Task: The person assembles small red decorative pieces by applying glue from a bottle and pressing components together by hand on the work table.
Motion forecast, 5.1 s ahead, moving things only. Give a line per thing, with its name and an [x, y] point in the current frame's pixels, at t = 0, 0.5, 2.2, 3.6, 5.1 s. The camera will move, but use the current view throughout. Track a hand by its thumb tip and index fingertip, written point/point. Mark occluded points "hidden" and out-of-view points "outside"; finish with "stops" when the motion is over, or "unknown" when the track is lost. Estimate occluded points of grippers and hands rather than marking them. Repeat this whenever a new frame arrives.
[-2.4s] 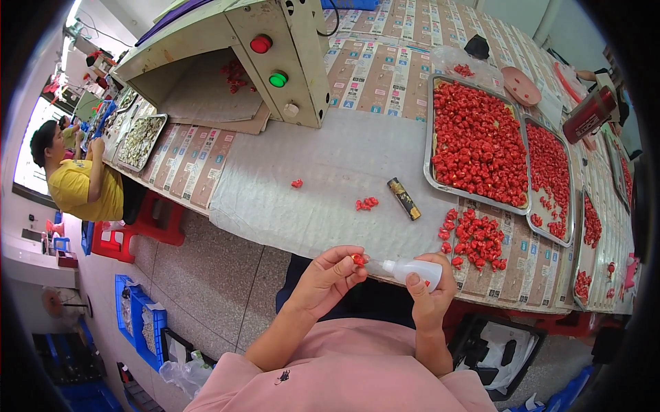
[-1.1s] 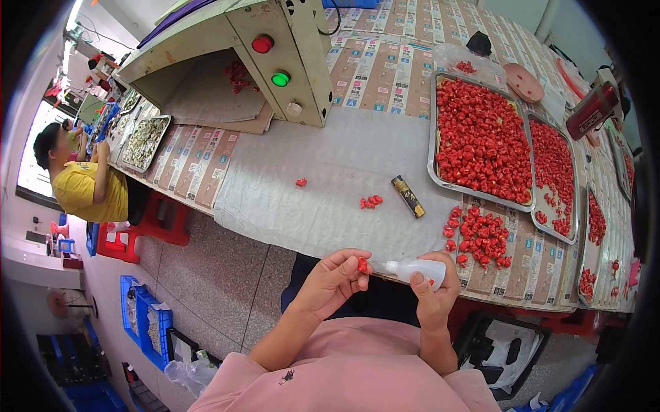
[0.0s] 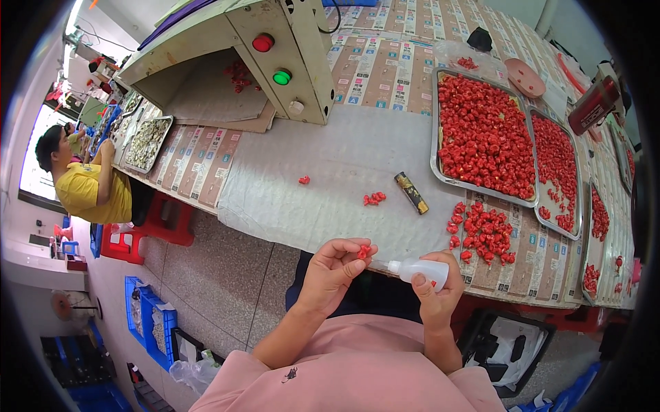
white plastic glue bottle: [421, 271] [421, 269] [343, 215] stops
red bead ornament: [364, 251] hidden [353, 268] [369, 268] [380, 279]
small red cap piece: hidden hidden [376, 199] [380, 269] [385, 280]
right hand: [414, 276]/[425, 262] [417, 274]/[426, 261] [391, 202]/[381, 193] [385, 275]/[387, 265] [388, 286]/[392, 278]

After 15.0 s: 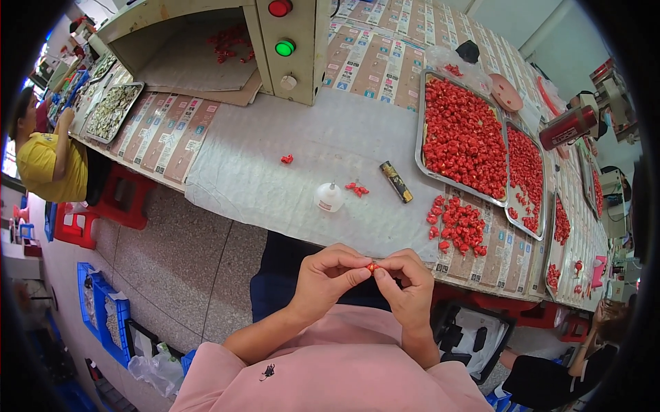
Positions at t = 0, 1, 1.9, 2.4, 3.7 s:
white plastic glue bottle: [329, 198] [329, 198] [329, 198] [329, 198] [409, 261]
red bead ornament: [370, 267] [376, 267] [437, 231] hidden hidden
red bead ornament: [287, 160] [287, 160] [287, 160] [286, 163] [335, 246]
left hand: [366, 274]/[369, 263] [370, 275]/[373, 263] [298, 215]/[297, 203] [286, 169]/[290, 156] [329, 253]/[336, 234]
right hand: [379, 272]/[379, 267] [382, 272]/[385, 265] [437, 238]/[442, 231] [347, 229]/[360, 201] [394, 274]/[415, 247]

